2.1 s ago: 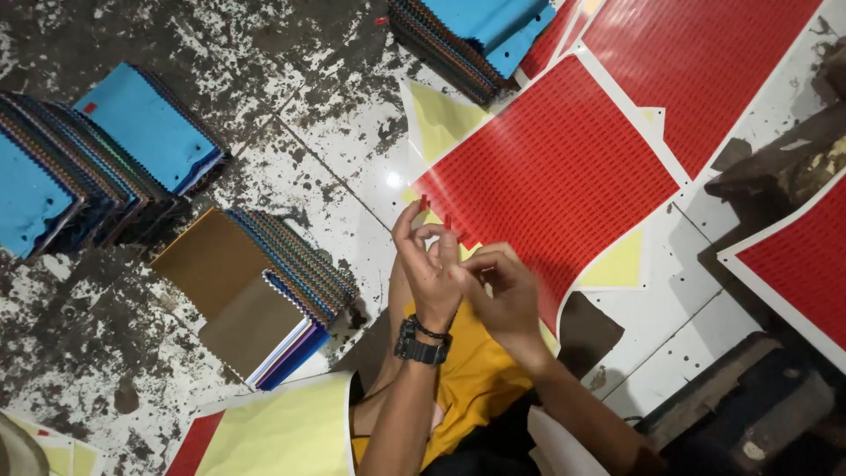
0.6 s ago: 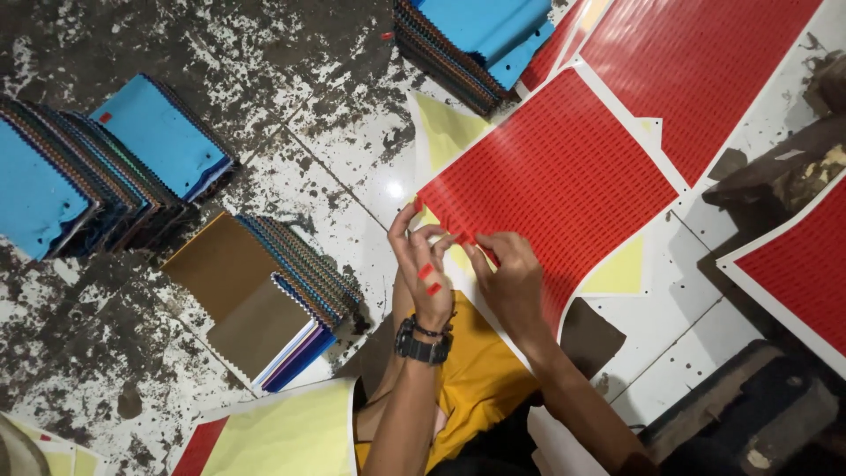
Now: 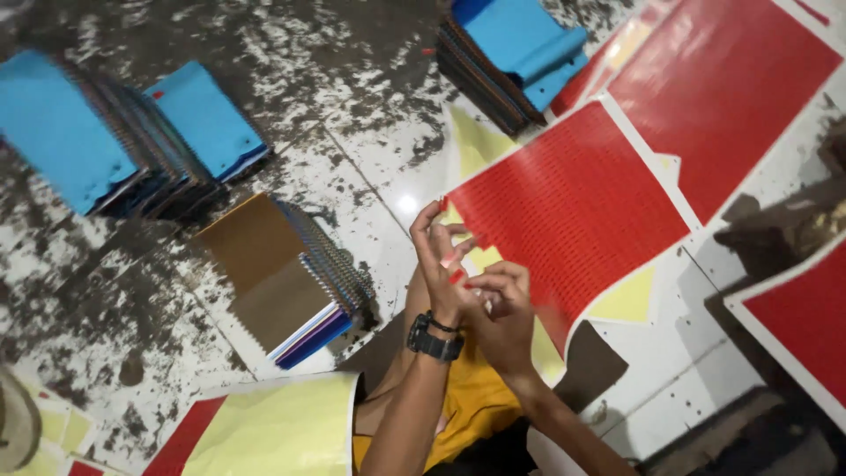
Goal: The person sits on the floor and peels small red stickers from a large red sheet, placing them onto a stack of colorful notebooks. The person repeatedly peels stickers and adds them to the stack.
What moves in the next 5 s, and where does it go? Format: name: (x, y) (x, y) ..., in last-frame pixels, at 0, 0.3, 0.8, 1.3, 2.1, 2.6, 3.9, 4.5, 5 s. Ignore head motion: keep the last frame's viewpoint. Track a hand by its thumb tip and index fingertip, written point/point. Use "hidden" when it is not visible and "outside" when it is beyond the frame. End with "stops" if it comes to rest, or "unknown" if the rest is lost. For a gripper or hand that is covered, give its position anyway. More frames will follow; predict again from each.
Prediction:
multicolored fabric swatch book: (271, 280) (271, 280) (271, 280) (271, 280) (294, 279) (299, 271) (266, 289) (296, 276) (289, 279)
small red sticker: hidden hidden (244, 349) (196, 253) (229, 238) (227, 235) hidden hidden hidden
left hand: (440, 229)/(440, 207) (319, 288)/(354, 276) (160, 377)/(231, 355) (194, 284)/(198, 271) (211, 272)/(207, 250) (173, 281)/(167, 261) (185, 278)/(165, 240) (208, 260)/(222, 245) (169, 271)/(158, 245)
right hand: (461, 290)/(472, 280) (399, 288)/(399, 274) (259, 345)/(259, 341) (209, 256)/(211, 255) (243, 227)/(237, 225) (240, 222)/(243, 222) (215, 242)/(216, 241) (245, 234)/(241, 217) (243, 248)/(244, 247)

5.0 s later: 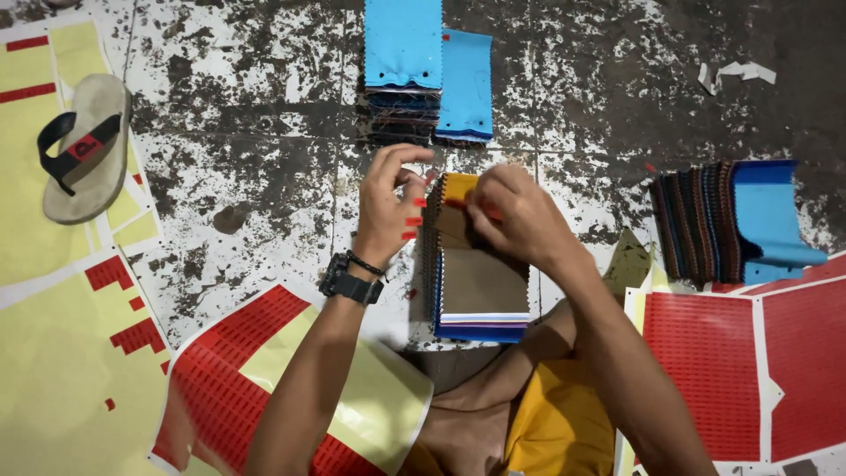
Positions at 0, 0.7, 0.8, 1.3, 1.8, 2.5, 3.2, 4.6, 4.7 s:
left hand: (415, 181)/(429, 156) (427, 186)/(451, 166) (426, 193)/(445, 181) (434, 198)/(448, 189) (405, 185)/(428, 164) (447, 192)/(467, 169) (437, 191)/(451, 189) stops
right hand: (473, 207)/(475, 207) (467, 194)/(466, 197) (467, 189)/(466, 193) (475, 188)/(476, 172) (470, 187)/(477, 193) (469, 209)/(467, 206) (476, 193)/(478, 165) (463, 192)/(461, 195) (462, 192)/(459, 194)

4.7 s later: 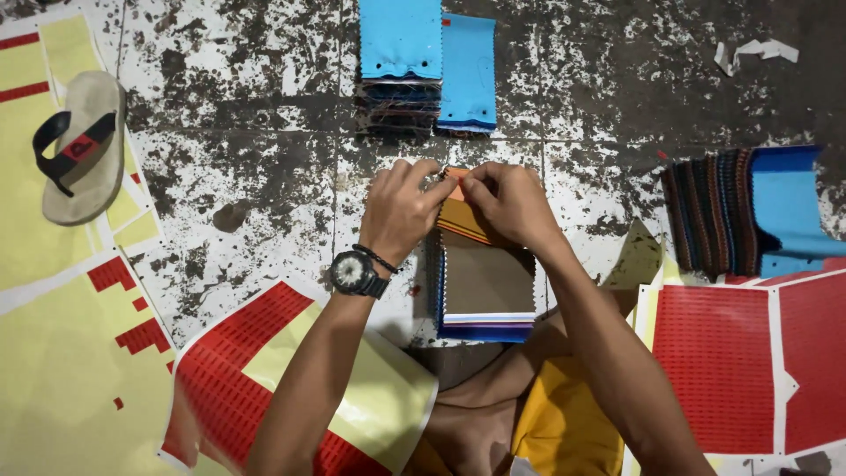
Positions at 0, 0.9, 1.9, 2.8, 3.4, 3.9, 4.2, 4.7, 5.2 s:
small red sticker: hidden hidden hidden (415, 235) (448, 223) (457, 181) (455, 179) hidden hidden
left hand: (436, 183)/(449, 184) (426, 168)/(438, 159) (435, 178)/(452, 180) (416, 177)/(434, 175) (451, 160)/(461, 153) (424, 176)/(435, 172) (436, 188)/(452, 183) (430, 175)/(451, 164) (450, 169)/(470, 179)
right hand: (465, 188)/(463, 189) (472, 244)/(476, 229) (467, 192)/(463, 187) (491, 185)/(487, 189) (461, 227)/(455, 223) (467, 184)/(465, 184) (462, 197)/(462, 189) (485, 187)/(485, 185) (475, 248)/(455, 185)

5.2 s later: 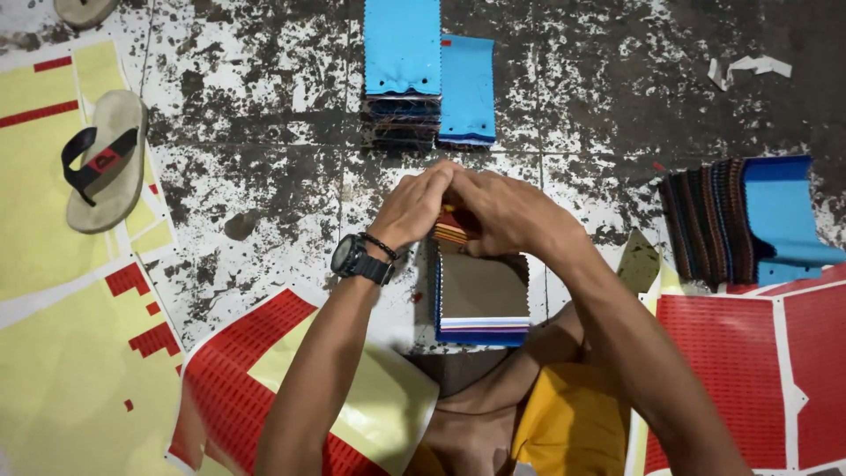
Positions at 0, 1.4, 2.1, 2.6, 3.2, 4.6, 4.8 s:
left hand: (447, 177)/(467, 187) (461, 219)/(461, 189) (430, 230)/(440, 207) (457, 251)/(448, 217) (669, 382)/(681, 368) (645, 365)/(639, 328) (655, 372)/(648, 326)
right hand: (472, 253)/(453, 193) (473, 328)/(475, 317) (513, 223)/(503, 191) (582, 263)/(583, 224) (639, 377)/(652, 365) (641, 366)/(658, 359) (638, 366)/(654, 361)

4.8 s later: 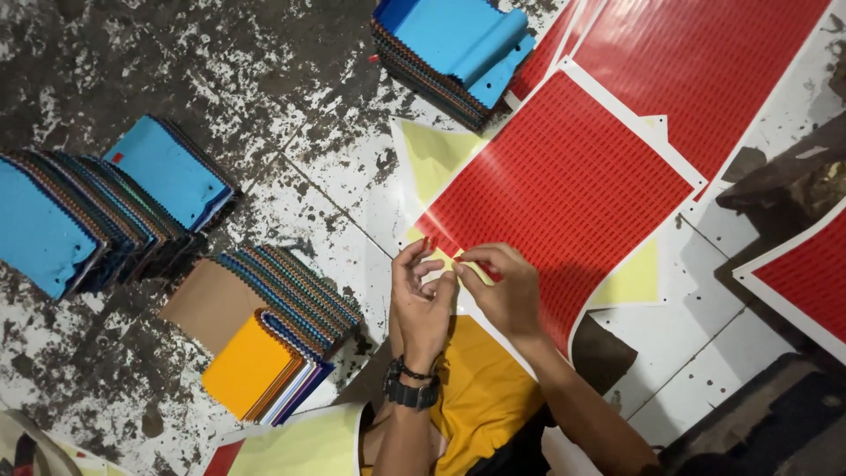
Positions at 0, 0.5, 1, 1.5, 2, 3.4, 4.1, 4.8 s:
multicolored fabric swatch book: (243, 340) (243, 340) (243, 340) (243, 340) (243, 340) (243, 340) (268, 317) (283, 306)
small red sticker: hidden hidden hidden hidden hidden (183, 426) (159, 320) (187, 299)
left hand: (455, 275)/(423, 241) (443, 273)/(407, 247) (444, 268)/(406, 242) (410, 255)/(380, 238) (387, 257)/(366, 237) (121, 461)/(185, 420) (167, 337)/(171, 323) (162, 341)/(152, 317)
right hand: (456, 271)/(462, 256) (450, 263)/(458, 248) (456, 264)/(460, 242) (439, 263)/(446, 259) (430, 274)/(449, 238) (195, 418)/(187, 419) (165, 322)/(174, 317) (197, 290)/(188, 286)

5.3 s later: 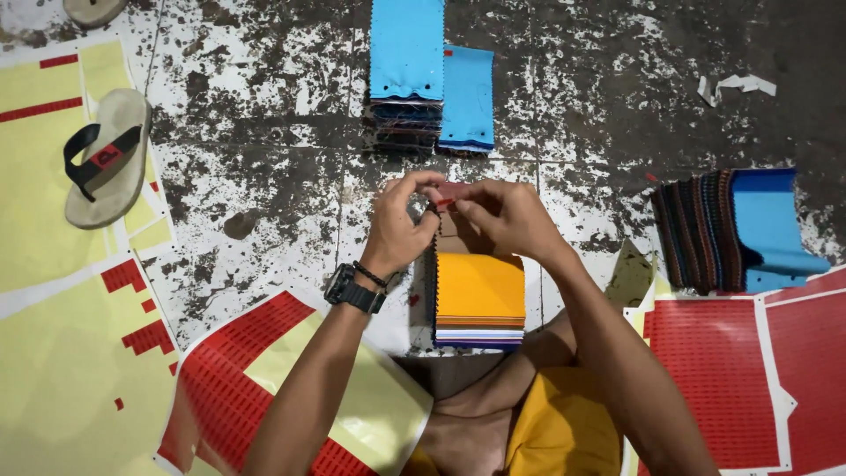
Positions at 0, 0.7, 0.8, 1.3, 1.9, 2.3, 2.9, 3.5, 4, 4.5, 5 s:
left hand: (426, 214)/(442, 180) (417, 200)/(434, 185) (422, 201)/(439, 194) (411, 198)/(433, 178) (428, 208)/(447, 183) (426, 204)/(447, 180) (427, 207)/(444, 196) (412, 196)/(422, 161) (433, 203)/(445, 166) (429, 201)/(445, 200) (418, 200)/(439, 184)
right hand: (463, 217)/(459, 208) (461, 204)/(465, 203) (460, 204)/(464, 204) (465, 194)/(469, 193) (465, 211)/(462, 205) (462, 209)/(462, 207) (460, 202)/(463, 196) (471, 220)/(471, 214) (465, 216)/(462, 213) (464, 206)/(465, 202) (469, 189)/(473, 190)

